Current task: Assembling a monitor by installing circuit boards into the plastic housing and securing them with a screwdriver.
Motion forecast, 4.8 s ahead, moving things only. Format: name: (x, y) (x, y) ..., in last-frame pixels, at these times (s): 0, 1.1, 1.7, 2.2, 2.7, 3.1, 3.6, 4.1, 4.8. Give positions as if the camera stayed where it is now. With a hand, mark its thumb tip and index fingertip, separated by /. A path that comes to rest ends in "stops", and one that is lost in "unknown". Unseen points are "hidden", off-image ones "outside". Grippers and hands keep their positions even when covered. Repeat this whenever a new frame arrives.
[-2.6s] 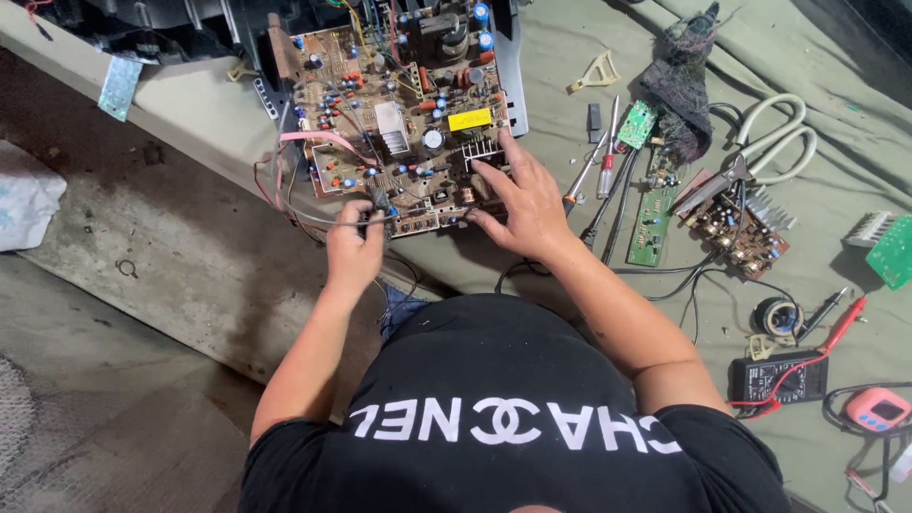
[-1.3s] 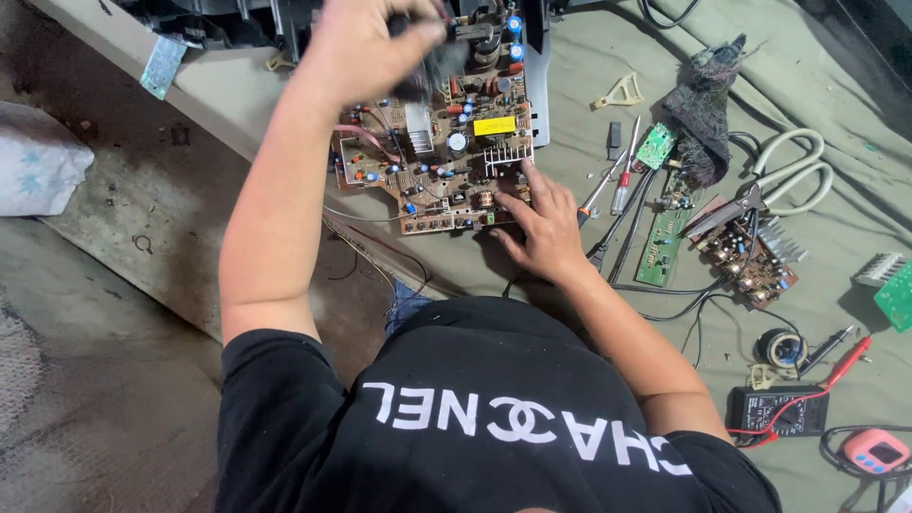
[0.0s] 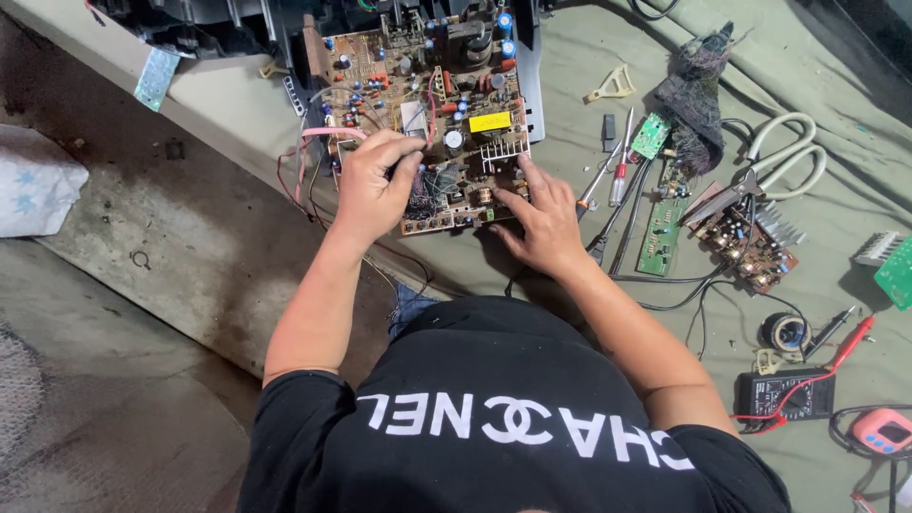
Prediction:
dark frayed cleaning rag: (418, 182) (401, 172) (476, 240) (424, 96) (410, 96) (412, 92) (413, 93) (580, 114) (541, 120)
large brown main circuit board: (425, 125) (427, 117) (421, 128) (424, 144) (427, 123) (433, 127) (439, 125) stops
left hand: (417, 151)/(426, 150) (397, 145)/(386, 118) (466, 228)/(468, 223) (424, 127)/(406, 104) (419, 131)/(404, 97) (420, 131)/(412, 105) (422, 130)/(410, 103) (424, 133)/(401, 95) (376, 151)/(346, 118)
right hand: (494, 224)/(497, 193) (479, 221)/(478, 183) (473, 256)/(465, 213) (435, 123)/(417, 100) (408, 102)/(411, 89) (404, 109)/(407, 97) (408, 102)/(412, 91) (574, 107)/(591, 82) (542, 124)/(538, 105)

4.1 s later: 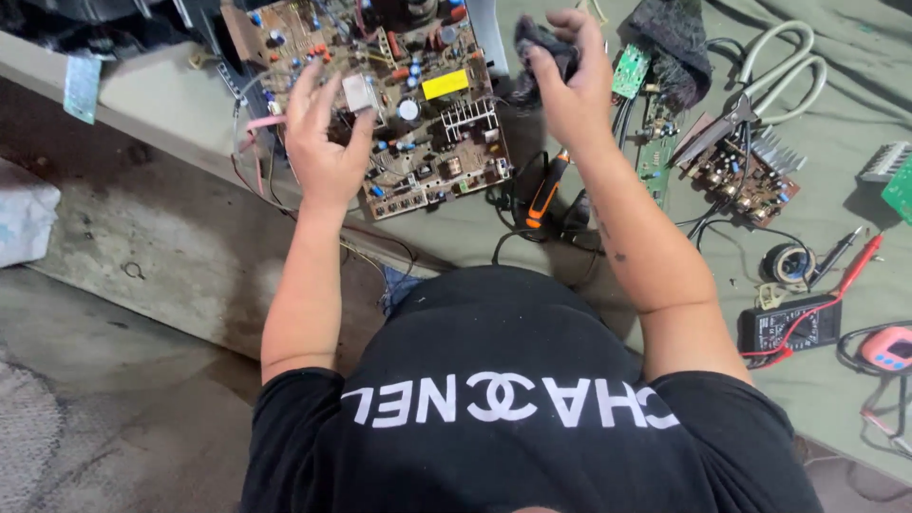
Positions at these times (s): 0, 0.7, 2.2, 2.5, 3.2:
dark frayed cleaning rag: (543, 60) (506, 70) hidden hidden (596, 60)
left hand: (373, 109)/(341, 68) (325, 136)/(284, 104) unknown
right hand: (535, 52)/(550, 20) (508, 74)/(501, 53) unknown

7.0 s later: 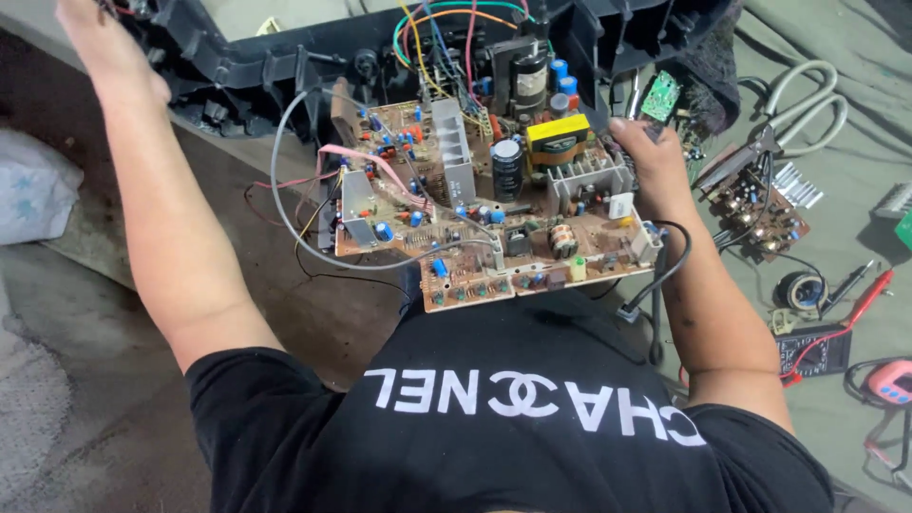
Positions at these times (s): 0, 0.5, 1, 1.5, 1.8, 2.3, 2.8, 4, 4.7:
dark frayed cleaning rag: (648, 133) hidden hidden hidden (611, 175) hidden hidden (602, 212) (627, 150)
large brown main circuit board: (492, 200) (500, 210) (484, 187) (467, 198) (451, 223) (433, 206) (462, 190) (482, 172) (475, 92)
black plastic monitor housing: (356, 64) (364, 73) (354, 57) (354, 76) (344, 118) (329, 140) (354, 128) (369, 117) (443, 143)
right hand: (611, 121)/(638, 156) (636, 134)/(619, 150) (654, 125)/(618, 139) (633, 137)/(644, 145) (612, 145)/(595, 183) (600, 140)/(601, 150) (622, 147)/(597, 166) (648, 131)/(610, 140) (676, 79)/(602, 100)

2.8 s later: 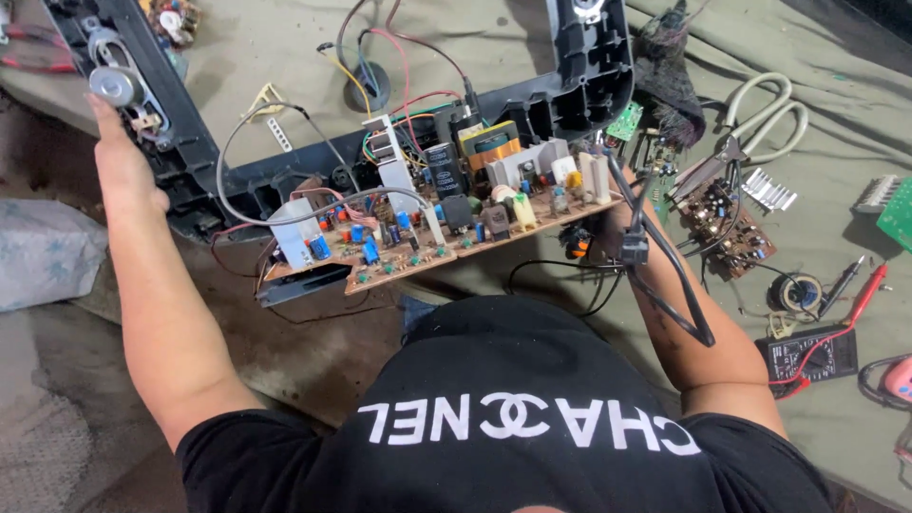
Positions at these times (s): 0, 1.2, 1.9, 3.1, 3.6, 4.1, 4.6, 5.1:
dark frayed cleaning rag: hidden (581, 221) (594, 160) (685, 22) (678, 152) (565, 146) (432, 156) (508, 160)
large brown main circuit board: (445, 211) (461, 192) (449, 121) (464, 95) (464, 95) (475, 96) stops
black plastic monitor housing: (342, 164) (356, 153) (426, 171) (442, 164) (442, 164) (450, 164) (456, 150) (444, 167)
left hand: (90, 97)/(146, 95) (137, 85)/(151, 108) (191, 63)/(194, 97) (137, 122)/(131, 102) (413, 174)/(358, 129) (380, 150)/(349, 137) (375, 144)/(349, 136) (401, 188)/(352, 146)
right hand: (592, 159)/(572, 179) (613, 141)/(581, 154) (627, 91)/(566, 118) (700, 16)/(693, 18) (673, 166)/(707, 139) (545, 138)/(551, 121) (433, 184)/(412, 174) (507, 196)/(500, 185)

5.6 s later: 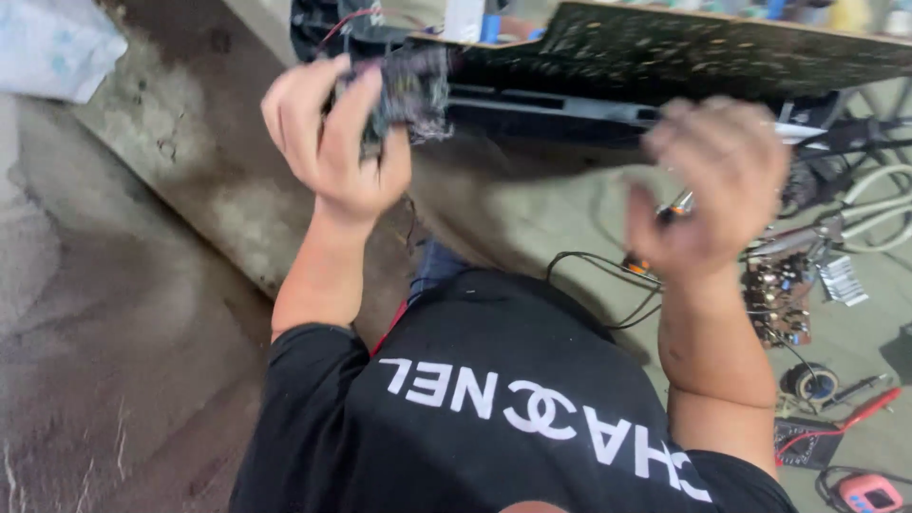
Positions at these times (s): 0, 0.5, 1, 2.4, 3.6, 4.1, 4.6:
dark frayed cleaning rag: (403, 97) (558, 119) (590, 117) (366, 83) (365, 87) (395, 113) hidden
large brown main circuit board: (684, 50) (651, 60) (666, 56) (621, 57) (624, 63) (592, 65) (623, 70)
black plastic monitor housing: (598, 117) (591, 126) (618, 134) (563, 113) (570, 122) (563, 115) (574, 119)
left hand: (399, 124)/(388, 87) (517, 119)/(527, 102) (551, 131)/(571, 105) (369, 98)/(349, 65) (384, 104)/(373, 80) (388, 119)/(376, 95) unknown
right hand: (623, 178)/(638, 150) (621, 135)/(648, 104) (628, 131)/(645, 105) (608, 128)/(631, 103) (605, 136)/(629, 107) stops

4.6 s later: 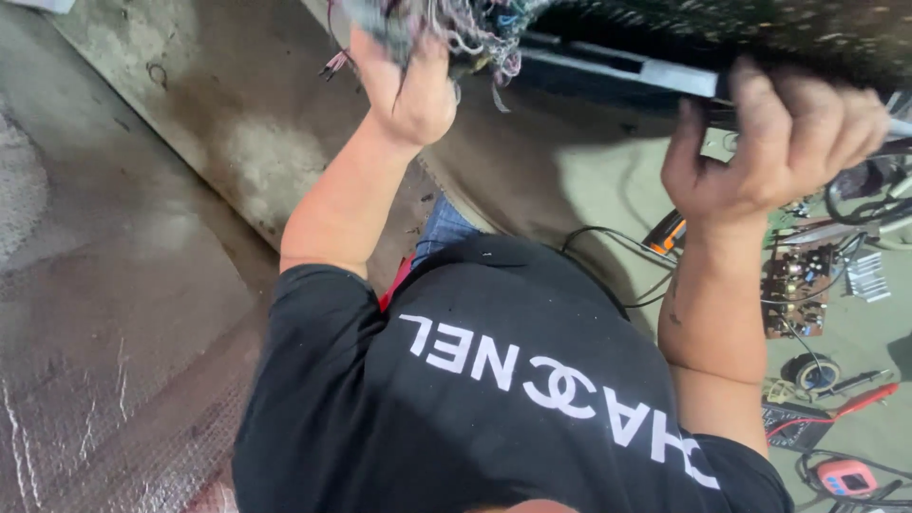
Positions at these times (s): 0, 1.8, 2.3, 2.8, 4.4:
dark frayed cleaning rag: hidden (684, 109) (717, 266) outside (741, 159)
large brown main circuit board: (741, 21) outside (697, 16) (697, 16) (840, 17)
black plastic monitor housing: (656, 78) (705, 96) (672, 96) (672, 96) (797, 86)

